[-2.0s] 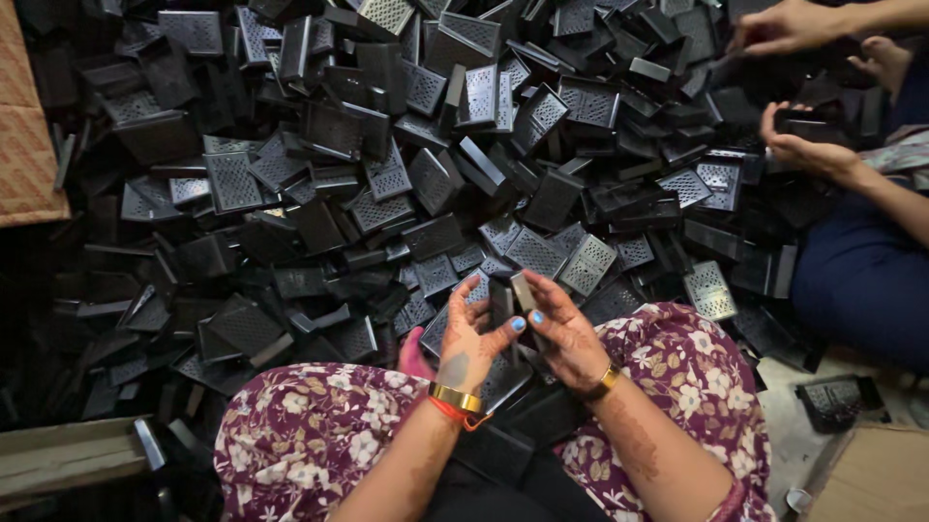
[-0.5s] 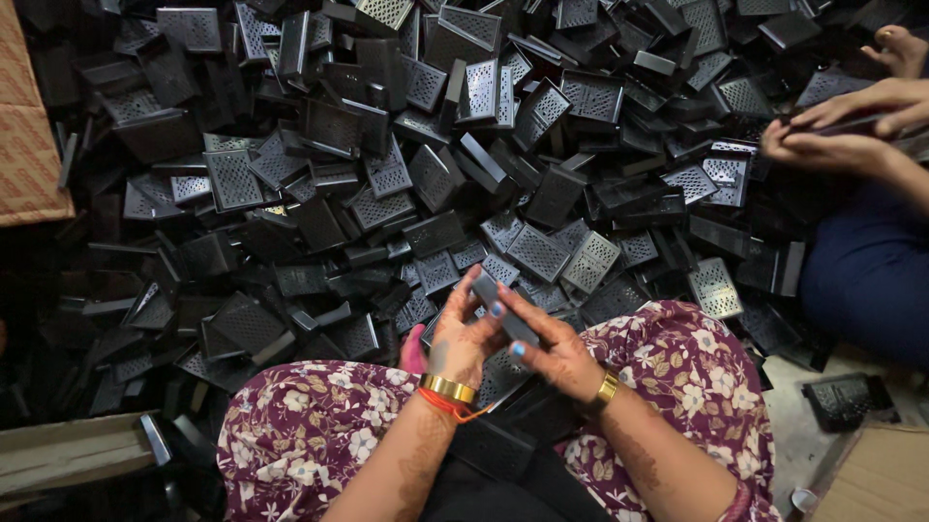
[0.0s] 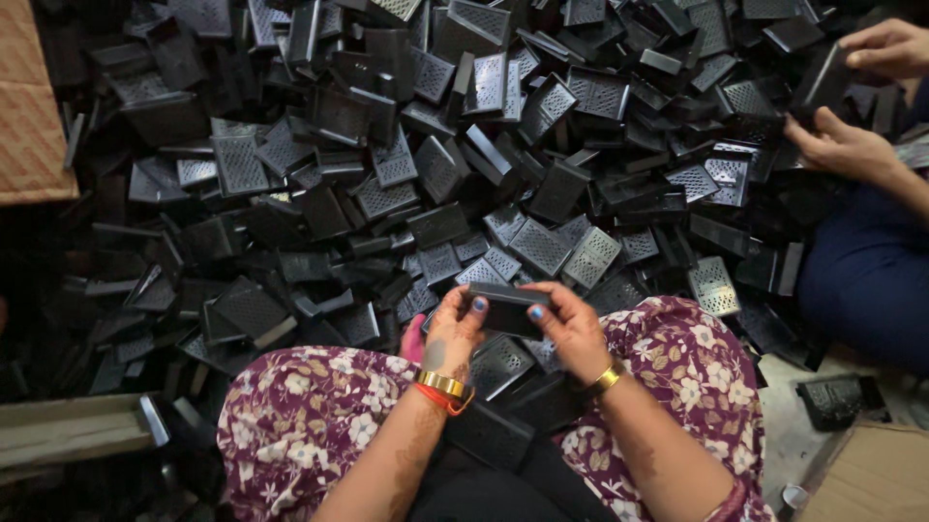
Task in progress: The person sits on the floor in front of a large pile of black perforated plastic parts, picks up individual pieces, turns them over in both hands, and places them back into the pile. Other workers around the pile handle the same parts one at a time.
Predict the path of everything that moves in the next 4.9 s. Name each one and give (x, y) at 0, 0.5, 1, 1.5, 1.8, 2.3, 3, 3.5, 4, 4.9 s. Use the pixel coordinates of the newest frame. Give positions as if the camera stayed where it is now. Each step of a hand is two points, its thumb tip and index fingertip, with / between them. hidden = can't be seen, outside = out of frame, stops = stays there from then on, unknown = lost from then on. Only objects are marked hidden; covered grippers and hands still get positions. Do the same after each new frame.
black plastic case half: (507, 306) (359, 294) hidden hidden hidden hidden hidden hidden hidden hidden
black plastic case half: hidden hidden (392, 318) (410, 359) (445, 353) (517, 310) (505, 307) (505, 317) (507, 313) hidden
left hand: (485, 295)/(481, 283) (399, 328)/(386, 305) (411, 330)/(380, 291) (428, 336)/(402, 332) (452, 344)/(447, 310) (504, 351)/(476, 265) (513, 326)/(455, 264) (493, 312)/(476, 277) (478, 305)/(479, 292) (367, 298)/(360, 289)
right hand: (532, 309)/(525, 290) (514, 348)/(479, 350) (509, 404)/(483, 395) (505, 393)/(476, 382) (500, 376)/(506, 295) (533, 327)/(522, 288) (528, 333)/(516, 303) (512, 357)/(510, 305) (530, 327)/(531, 299) (511, 410)/(479, 394)

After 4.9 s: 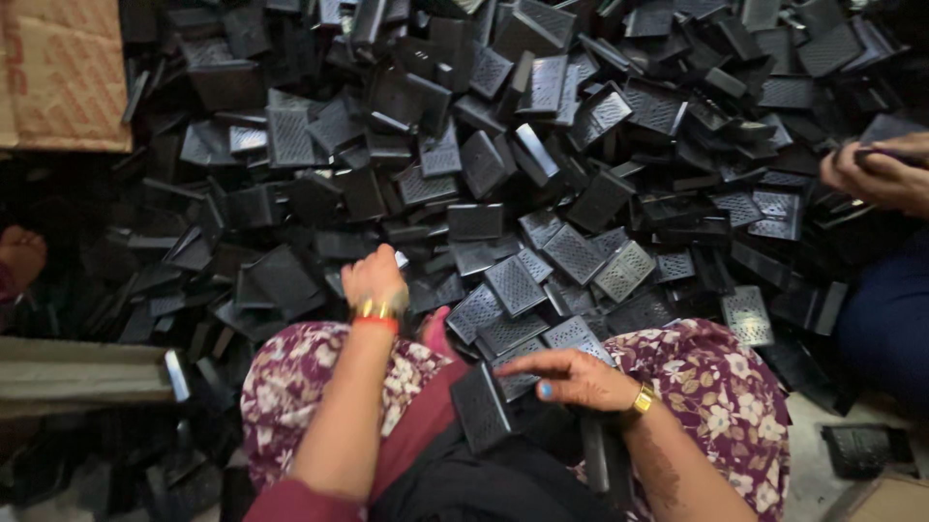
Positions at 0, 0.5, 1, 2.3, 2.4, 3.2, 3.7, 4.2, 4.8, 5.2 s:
black plastic case half: (395, 261) (554, 305) (558, 315) (539, 301) (538, 297) (556, 296) (548, 299) (540, 292) (299, 235) hidden
left hand: (397, 265)/(391, 256) (563, 328)/(548, 304) (541, 302)/(534, 266) (524, 299)/(509, 270) (530, 302)/(506, 264) (553, 316)/(518, 251) (552, 312)/(529, 254) (529, 293)/(509, 270) (325, 245)/(283, 226) (337, 217)/(336, 205)
right hand: (537, 391)/(504, 372) (557, 342)/(564, 272) (586, 320)/(568, 281) (560, 330)/(556, 291) (565, 323)/(560, 290) (576, 317)/(567, 278) (569, 324)/(558, 286) (560, 330)/(564, 293) (522, 392)/(504, 380) (521, 379)/(503, 367)

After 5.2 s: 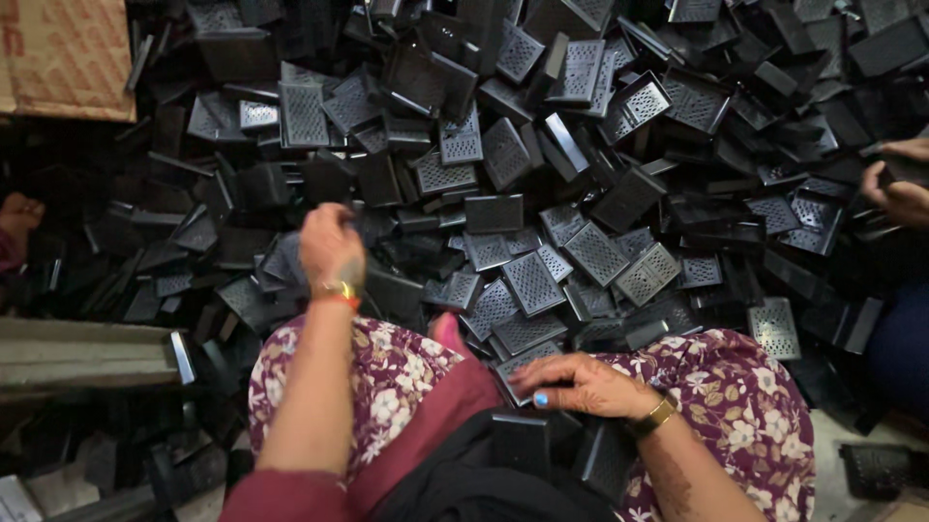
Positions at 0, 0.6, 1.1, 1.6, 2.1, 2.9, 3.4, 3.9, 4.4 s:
black plastic case half: hidden (605, 327) (577, 319) (592, 327) (574, 329) hidden hidden hidden hidden
black perforated plastic part: hidden hidden (497, 268) (532, 299) (551, 317) hidden hidden hidden hidden
black plastic case half: hidden hidden hidden hidden hidden hidden hidden (598, 311) (576, 313)
left hand: (348, 217)/(348, 204) (403, 269)/(423, 222) (469, 287)/(474, 239) (556, 351)/(540, 262) (559, 366)/(552, 287) (517, 365)/(520, 327) (499, 287)/(483, 263) (305, 242)/(270, 223) (429, 253)/(415, 210)
right hand: (536, 400)/(517, 384) (638, 296)/(596, 290) (567, 352)/(578, 301) (572, 362)/(579, 317) (567, 380)/(567, 327) (641, 317)/(583, 304) (539, 375)/(558, 304) (581, 329)/(590, 286) (572, 348)/(591, 276)

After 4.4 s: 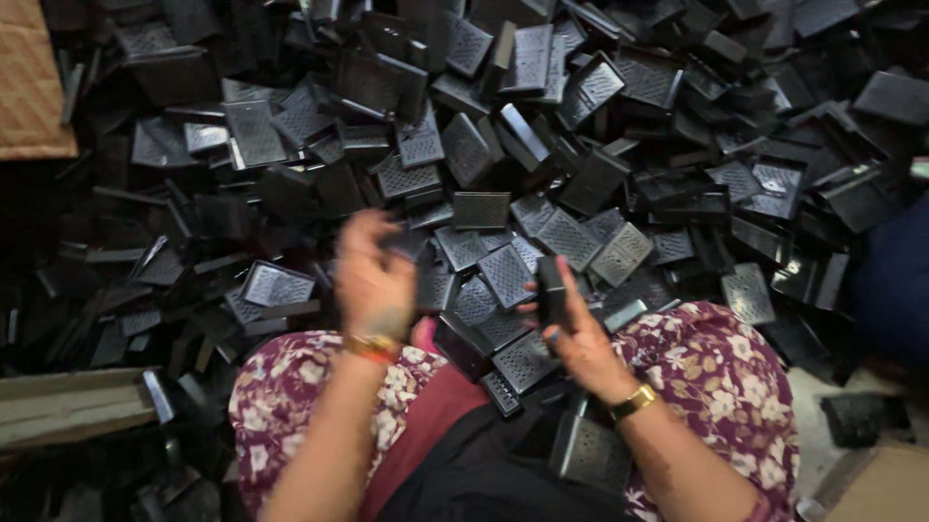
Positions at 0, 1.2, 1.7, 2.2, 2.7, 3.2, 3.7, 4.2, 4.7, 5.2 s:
black plastic case half: (552, 296) (538, 294) (514, 324) hidden hidden hidden hidden hidden hidden hidden
black perforated plastic part: (402, 249) (530, 298) (510, 333) hidden hidden hidden hidden hidden hidden hidden
black plastic case half: hidden hidden hidden hidden hidden (575, 281) (573, 282) (543, 294) (529, 290) (525, 285)
left hand: (398, 254)/(378, 213) (542, 306)/(499, 261) (485, 292)/(489, 288) (453, 252)/(438, 222) (469, 195)/(466, 188) (556, 315)/(566, 287) (507, 174)/(505, 133) (505, 328)/(515, 265) (508, 319)/(514, 266) (500, 287)/(500, 268)
right hand: (549, 331)/(563, 258) (559, 329)/(550, 280) (573, 301)/(548, 295) (592, 284)/(557, 287) (582, 284)/(553, 287) (575, 287)/(568, 264) (589, 280)/(563, 273) (539, 330)/(532, 294) (541, 313)/(528, 287) (546, 299)/(550, 269)

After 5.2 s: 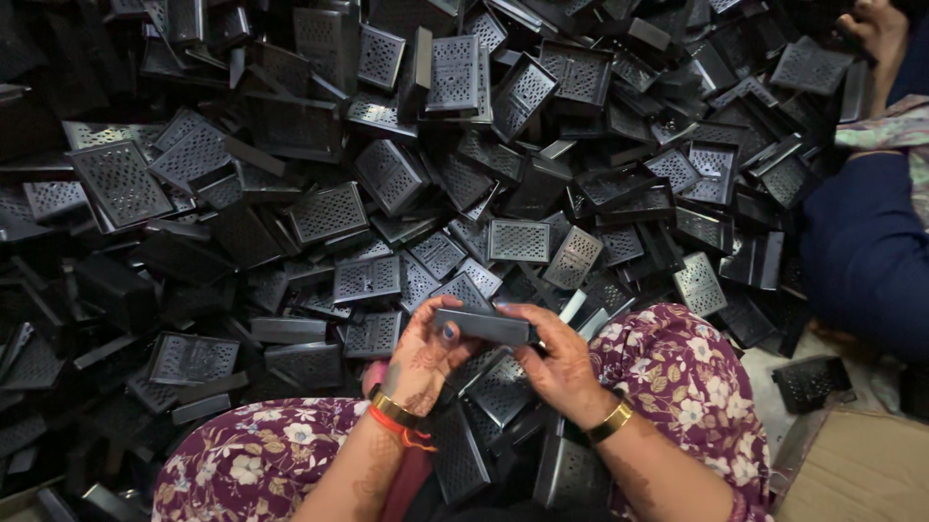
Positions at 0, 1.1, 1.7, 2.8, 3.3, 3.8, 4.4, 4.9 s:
black plastic case half: (483, 326) (540, 370) (544, 372) hidden hidden hidden hidden hidden
black perforated plastic part: hidden hidden hidden (491, 238) (521, 276) hidden hidden hidden
black perforated plastic part: hidden hidden hidden hidden (465, 331) (484, 377) hidden hidden
black plastic case half: hidden hidden hidden hidden hidden (596, 167) (505, 291) (454, 295)
left hand: (457, 332)/(454, 306) (539, 400)/(527, 348) (541, 401)/(536, 360) (462, 300)/(458, 279) (456, 306)/(463, 280) (438, 277)/(435, 262) (467, 310)/(443, 256) (407, 269)/(423, 240)
right hand: (508, 342)/(507, 308) (576, 310)/(560, 322) (588, 309)/(566, 335) (490, 268)/(498, 208) (513, 228)/(514, 213) (613, 157)/(618, 128) (501, 254)/(499, 249) (492, 292)/(477, 249)

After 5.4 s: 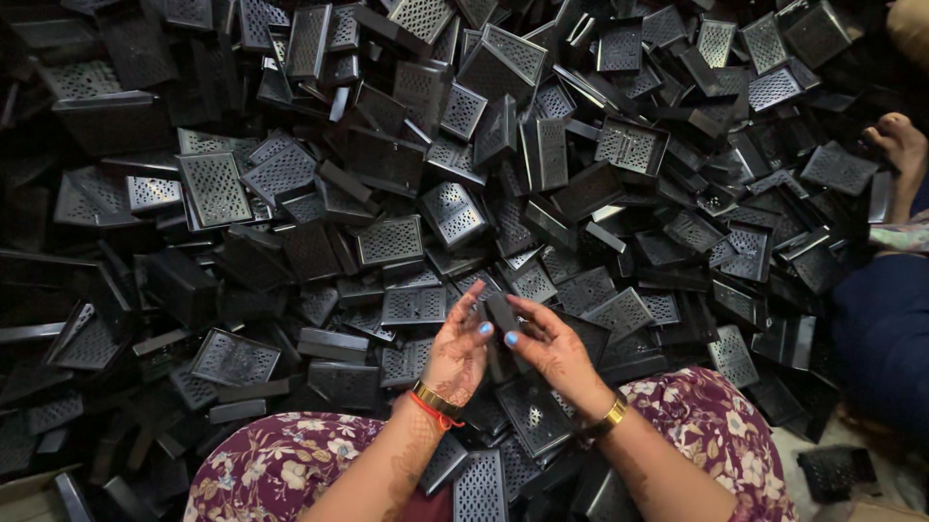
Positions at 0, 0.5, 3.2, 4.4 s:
black plastic case half: (501, 328) (502, 321) hidden outside
left hand: (492, 328)/(482, 281) (475, 319)/(471, 283) outside/(156, 517) outside/(491, 492)
right hand: (509, 343)/(508, 300) (520, 334)/(511, 300) (584, 326)/(592, 321) outside

